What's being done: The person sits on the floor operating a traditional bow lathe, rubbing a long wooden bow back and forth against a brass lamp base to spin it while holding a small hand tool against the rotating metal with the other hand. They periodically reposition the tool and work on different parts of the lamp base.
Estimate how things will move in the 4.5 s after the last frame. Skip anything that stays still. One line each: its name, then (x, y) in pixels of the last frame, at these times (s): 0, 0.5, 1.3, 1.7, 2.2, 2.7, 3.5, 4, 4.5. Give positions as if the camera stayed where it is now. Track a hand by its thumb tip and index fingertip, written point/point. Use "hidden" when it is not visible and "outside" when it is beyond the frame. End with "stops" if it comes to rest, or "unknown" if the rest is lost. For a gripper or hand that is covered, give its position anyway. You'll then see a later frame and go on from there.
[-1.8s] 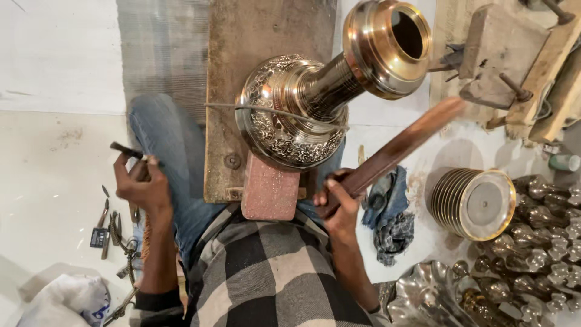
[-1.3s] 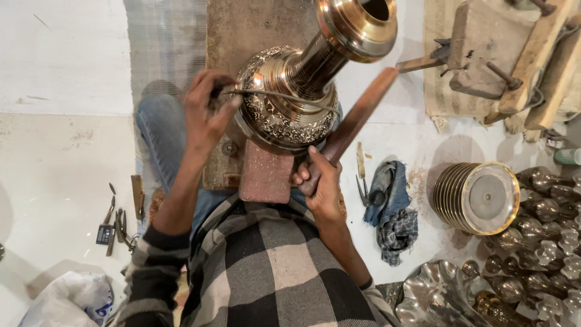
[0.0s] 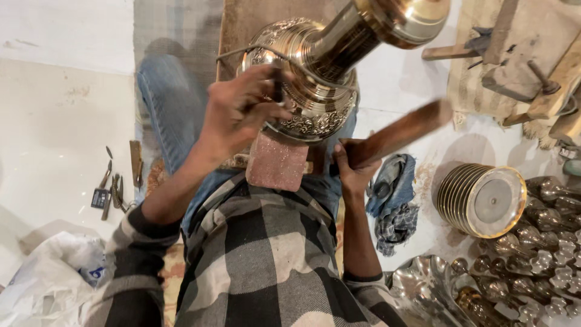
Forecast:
long wooden striking stick: (392, 138) (380, 164) (481, 177) (451, 166) (388, 151) (461, 205) (394, 188) (401, 171) (441, 191)
small dark engraving chisel: (277, 88) (312, 115) (322, 128) (324, 130) (322, 134) (324, 139) (325, 146) (328, 135) (332, 140)
left hand: (278, 95)/(287, 73) (279, 107)/(315, 100) (295, 111)/(323, 114) (297, 106)/(324, 117) (309, 125)/(324, 123) (298, 112)/(328, 126) (308, 123)/(330, 132) (298, 111)/(341, 123) (293, 112)/(336, 127)
right hand: (337, 142)/(341, 140) (353, 171)/(353, 167) (400, 165)/(414, 166) (404, 163)/(412, 162) (413, 165)/(412, 161) (397, 166)/(406, 169) (382, 178)/(400, 175) (382, 178)/(401, 173) (399, 168)/(413, 168)

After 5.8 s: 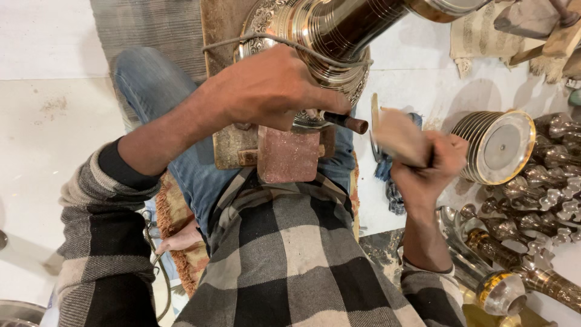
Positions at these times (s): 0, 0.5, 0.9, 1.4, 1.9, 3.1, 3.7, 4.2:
long wooden striking stick: (403, 140) (464, 168) (447, 184) (400, 160) (441, 198) (453, 193) (374, 147) (374, 151)
small dark engraving chisel: (340, 120) (341, 125) (341, 129) (340, 133) (339, 135) (338, 129) (356, 107) (343, 126)
left hand: (298, 92)/(351, 103) (298, 95)/(351, 107) (308, 102)/(353, 111) (308, 103)/(358, 116) (309, 108)/(346, 119) (303, 97)/(349, 111) (312, 91)/(362, 87) (300, 92)/(350, 113)
right hand: (403, 147)/(411, 142) (400, 149)/(430, 136) (394, 153)/(407, 152) (387, 153)/(401, 156) (388, 151)/(400, 159) (393, 152)/(405, 158) (340, 162)/(348, 165) (348, 163)/(361, 157)

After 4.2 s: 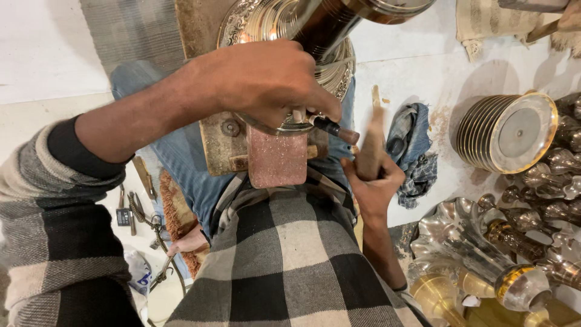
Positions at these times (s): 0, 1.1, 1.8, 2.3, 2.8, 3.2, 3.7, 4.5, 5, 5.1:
long wooden striking stick: (370, 147) (370, 156) (373, 156) (401, 176) (358, 156) (408, 175) (355, 161) (383, 119) (283, 87) (260, 81)
small dark engraving chisel: (329, 127) (328, 129) (327, 132) (327, 133) (327, 133) (330, 124) (322, 129) (286, 77) hidden hidden
left hand: (282, 96)/(334, 114) (286, 96)/(336, 117) (288, 94)/(329, 113) (287, 95)/(333, 118) (294, 102)/(328, 116) (277, 93)/(338, 107) (274, 97)/(329, 111) (292, 90)/(285, 65) (254, 101)/(266, 102) (255, 111)/(262, 104)
right hand: (345, 161)/(357, 154) (360, 157)/(367, 154) (353, 151)/(360, 153) (359, 150)/(367, 154) (347, 155)/(351, 157) (359, 154)/(372, 158) (346, 148)/(351, 155) (332, 147)/(342, 142) (374, 146)/(385, 119) (376, 124)/(391, 105)

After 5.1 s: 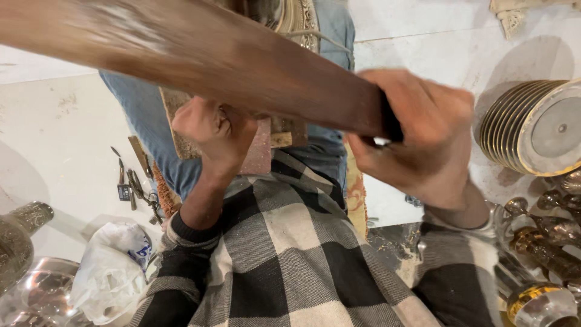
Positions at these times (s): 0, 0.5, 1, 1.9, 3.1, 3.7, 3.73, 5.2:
long wooden striking stick: (204, 59) (195, 41) (191, 31) (187, 48) (196, 45) (202, 59) (196, 59) (190, 26)
left hand: (225, 94)/(230, 86) (228, 95)/(227, 80) (227, 89)/(223, 60) (225, 90)/(230, 69) (229, 99)/(237, 76) (229, 90)/(241, 92) (227, 89)/(234, 91) (221, 79)/(212, 44)
right hand: (350, 112)/(363, 89) (341, 99)/(334, 38) (345, 94)/(343, 31) (354, 83)/(355, 39) (354, 87)/(359, 57) (356, 105)/(362, 68) (355, 107)/(359, 70) (345, 86)/(346, 31)

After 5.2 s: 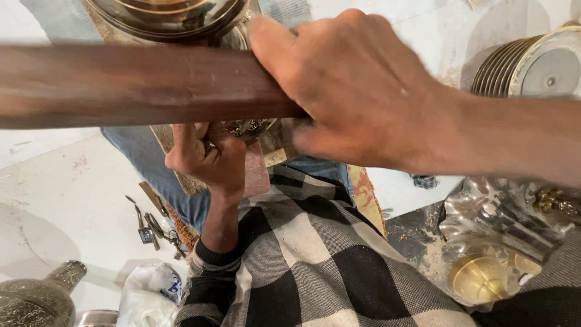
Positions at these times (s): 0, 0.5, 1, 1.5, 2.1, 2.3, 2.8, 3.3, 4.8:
long wooden striking stick: (159, 85) (166, 84) (155, 88) (172, 93) (156, 67) (168, 96) (161, 95) (155, 81) (153, 81)
left hand: (203, 115)/(187, 88) (206, 110)/(189, 90) (204, 109)/(198, 85) (220, 116)/(223, 100) (205, 115)/(186, 90) (211, 122)/(215, 110) (220, 119)/(225, 105) (214, 113)/(202, 94) (214, 110)/(200, 93)
right hand: (306, 100)/(292, 56) (315, 75)/(302, 44) (317, 89)/(309, 54) (330, 89)/(320, 61) (287, 136)/(286, 110) (334, 124)/(309, 87) (347, 105)/(331, 64) (333, 104)/(310, 59) (334, 111)/(323, 61)

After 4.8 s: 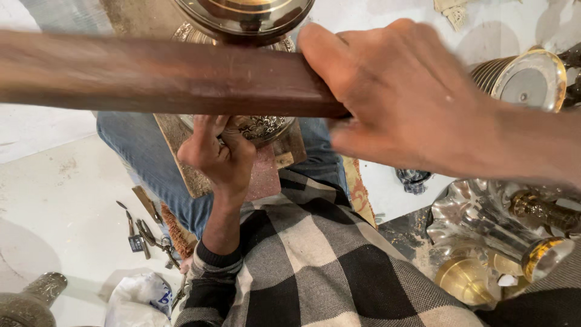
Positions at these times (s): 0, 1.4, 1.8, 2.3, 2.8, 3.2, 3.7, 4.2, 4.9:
long wooden striking stick: (177, 77) (213, 102) (202, 104) (166, 79) (184, 85) (192, 93) (158, 82) (178, 84) (174, 64)
left hand: (223, 111)/(213, 93) (224, 121)/(202, 100) (227, 118)/(205, 98) (220, 115)/(205, 94) (222, 108)/(204, 89) (218, 109)/(208, 88) (224, 117)/(207, 87) (229, 111)/(223, 93) (221, 114)/(208, 93)
right hand: (349, 113)/(344, 65) (367, 111)/(348, 73) (341, 108)/(323, 49) (328, 135)/(296, 76) (356, 105)/(330, 56) (334, 112)/(279, 26) (313, 101)/(283, 56) (337, 111)/(280, 28) (360, 117)/(339, 64)

